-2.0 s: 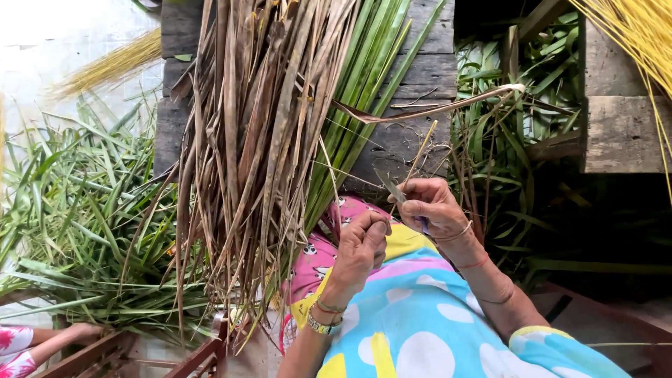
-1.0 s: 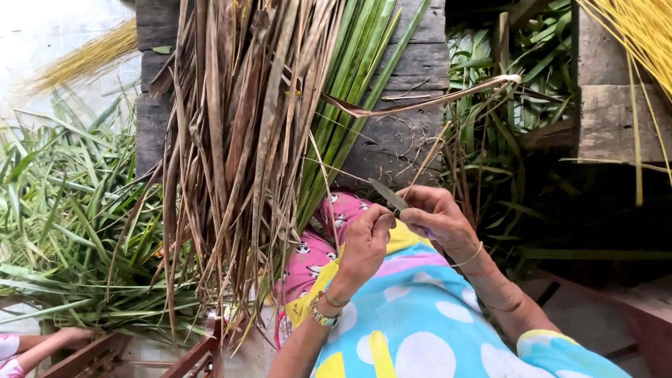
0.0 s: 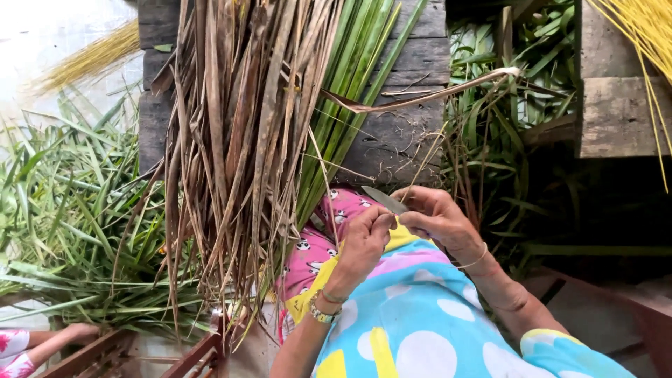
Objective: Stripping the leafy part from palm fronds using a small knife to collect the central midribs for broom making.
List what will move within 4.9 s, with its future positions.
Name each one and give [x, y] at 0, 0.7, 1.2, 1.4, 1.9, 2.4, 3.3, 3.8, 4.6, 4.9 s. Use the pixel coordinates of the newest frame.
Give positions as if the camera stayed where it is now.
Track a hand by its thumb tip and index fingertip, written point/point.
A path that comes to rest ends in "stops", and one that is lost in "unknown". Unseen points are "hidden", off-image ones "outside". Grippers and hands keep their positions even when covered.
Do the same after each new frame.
small knife with purple handle: [400, 210] [434, 189] [417, 191] [416, 189] [469, 156] [455, 156] [384, 185] [396, 175] [363, 216] [371, 209]
thin palm midrib: [417, 176] [410, 190] [410, 192] [407, 190] [412, 181] [339, 235] [363, 198] [381, 187] [363, 208] [363, 212]
left hand: [387, 217]/[394, 228] [375, 232]/[379, 239] [377, 235]/[377, 248] [376, 239]/[377, 249] [355, 246]/[362, 250] [358, 240]/[365, 232] [364, 193]/[361, 181] [364, 216]/[367, 218] [353, 227]/[353, 228] [351, 230]/[352, 232]
right hand: [399, 218]/[394, 201] [420, 182]/[414, 176] [415, 193]/[404, 191] [415, 188]/[404, 186] [464, 137]/[459, 141] [448, 153]/[443, 150] [381, 191]/[374, 169] [391, 179]/[383, 170] [362, 222]/[353, 212] [369, 216]/[359, 202]

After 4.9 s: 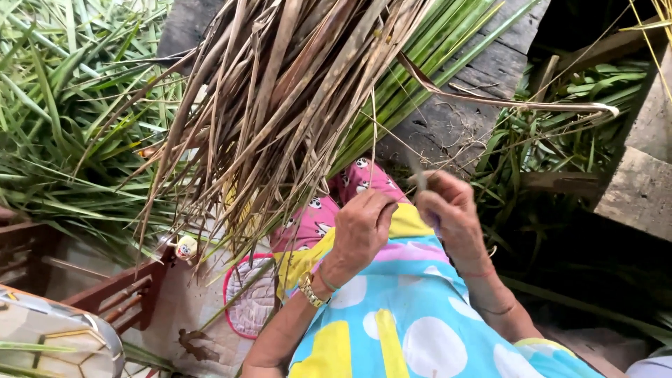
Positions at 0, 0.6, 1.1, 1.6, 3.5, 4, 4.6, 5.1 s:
small knife with purple handle: [423, 189] [437, 185] [471, 171] [496, 167] hidden [551, 177] [528, 184] [521, 196]
thin palm midrib: [415, 189] [420, 188] [409, 202] [382, 205] [206, 214] hidden hidden hidden
left hand: [396, 203]/[396, 205] [372, 221]/[378, 226] [344, 243]/[343, 250] [266, 269]/[264, 262] [193, 252]/[194, 250] [225, 240]/[228, 236] [232, 229]/[226, 222] [247, 235]/[241, 226]
right hand: [419, 195]/[413, 178] [433, 187]/[424, 177] [474, 165]/[459, 156] [501, 158]/[486, 145] unknown

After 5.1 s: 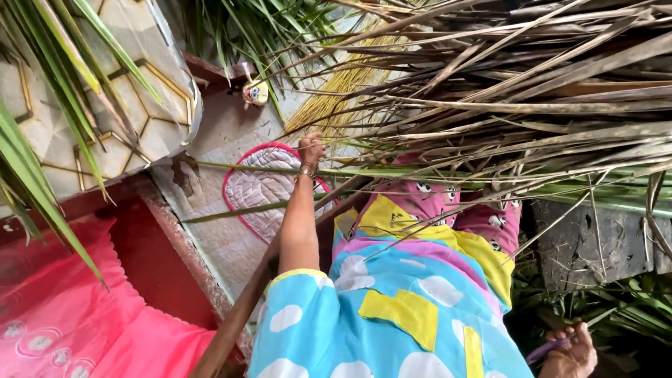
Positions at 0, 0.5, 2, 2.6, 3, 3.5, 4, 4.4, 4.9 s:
small knife with purple handle: [569, 338] [567, 336] [616, 324] [670, 269] [639, 306] outside outside [626, 345] [566, 321]
dried brown palm leaflet with midrib: [651, 217] [651, 217] [651, 217] [633, 245] [602, 282] [609, 308] [617, 338] [654, 276] [628, 272]
left hand: [321, 141]/[323, 129] [334, 126]/[334, 113] [375, 178]/[371, 163] [551, 247]/[584, 235] [545, 179]/[573, 168] [584, 281]/[640, 255] [574, 274]/[589, 275] [586, 270]/[576, 273] [583, 267]/[572, 268]
right hand: [583, 323]/[578, 324] [583, 325]/[573, 321] [621, 319]/[613, 309] outside/[654, 266] [636, 306]/[636, 301] unknown

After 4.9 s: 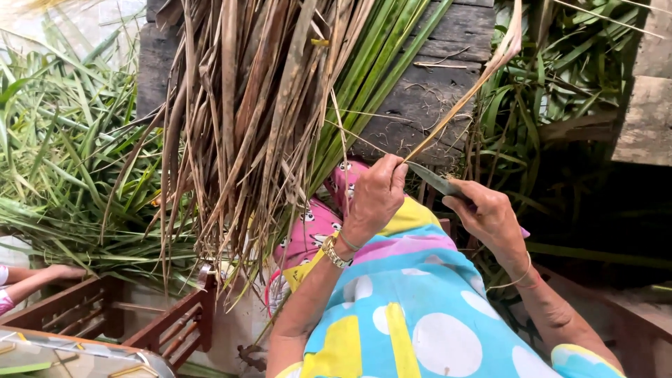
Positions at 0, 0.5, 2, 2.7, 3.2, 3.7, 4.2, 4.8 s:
small knife with purple handle: [460, 195] [460, 197] [477, 129] [575, 79] [471, 168] [451, 171] [473, 173] [510, 163]
dried brown palm leaflet with midrib: [462, 102] [456, 101] [452, 128] [420, 163] [454, 127] [496, 134] [471, 136] [430, 114]
brown leaf strip: hidden hidden hidden hidden hidden [463, 137] [479, 152] [472, 165]
left hand: [402, 165]/[404, 170] [400, 170]/[401, 175] [410, 203]/[410, 202] [330, 259]/[330, 262] [392, 202]/[392, 196] [419, 182]/[424, 184] [442, 189]/[444, 196] [419, 175]/[420, 177]
right hand: [445, 198]/[446, 186] [444, 202]/[443, 191] [463, 127]/[465, 122] [567, 64]/[566, 64] [453, 163]/[446, 153] [430, 163]/[435, 170] [455, 165]/[462, 171] [502, 164]/[504, 164]

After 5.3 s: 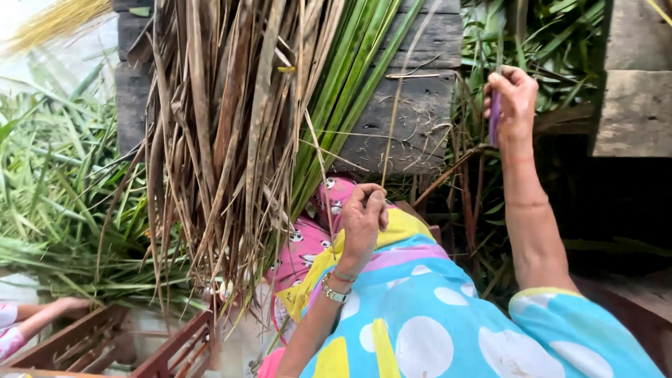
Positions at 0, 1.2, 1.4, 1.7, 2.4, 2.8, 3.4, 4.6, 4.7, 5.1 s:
small knife with purple handle: [497, 89] [412, 181] [419, 169] [437, 150] [425, 165] [379, 205] [408, 174] [424, 149] [436, 137] [469, 100]
dried brown palm leaflet with midrib: [395, 110] [417, 145] [422, 140] [423, 150] [402, 160] [400, 158] [397, 169] [393, 176] [399, 169] [394, 177]
left hand: [380, 192]/[384, 195] [390, 203]/[394, 212] [382, 214]/[386, 225] [364, 241]/[361, 254] [356, 223]/[360, 227] [368, 205]/[375, 208] [358, 232]/[363, 242] [339, 265]/[344, 270] [334, 270]/[339, 276] [320, 283]/[325, 290]
right hand: [487, 83]/[489, 82] [407, 180]/[401, 168] [417, 163]/[414, 151] [436, 137]/[426, 132] [417, 157]/[408, 143] [375, 211]/[370, 202] [401, 172]/[397, 161] [418, 139]/[414, 137] [430, 124]/[425, 124] [464, 81]/[459, 84]

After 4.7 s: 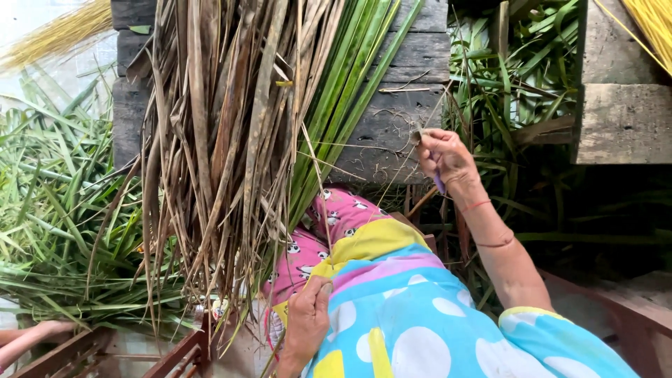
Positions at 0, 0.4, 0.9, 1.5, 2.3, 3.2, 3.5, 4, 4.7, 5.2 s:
small knife with purple handle: [425, 153] [455, 117] [463, 133] [374, 211] [379, 214] [383, 217] [403, 200] [424, 176] [412, 186] [437, 164]
dried brown palm leaflet with midrib: [391, 184] [386, 192] [346, 191] [383, 180] [397, 176] [405, 172] [409, 168] [407, 181] [406, 182] [405, 193]
left hand: [328, 285]/[333, 292] [314, 299]/[320, 306] [318, 258]/[328, 265] [367, 207]/[375, 215] [369, 217]/[373, 215] [374, 217]/[377, 222] [373, 235]/[378, 244] [351, 267]/[352, 277] [347, 278]/[349, 291] [334, 306]/[336, 313]
right hand: [419, 141]/[414, 141] [450, 100]/[446, 102] [456, 125]/[451, 122] [374, 217]/[364, 202] [377, 217]/[370, 207] [379, 223]/[376, 215] [398, 201]/[395, 197] [424, 168]/[410, 160] [407, 187]/[397, 184] [433, 156]/[422, 151]

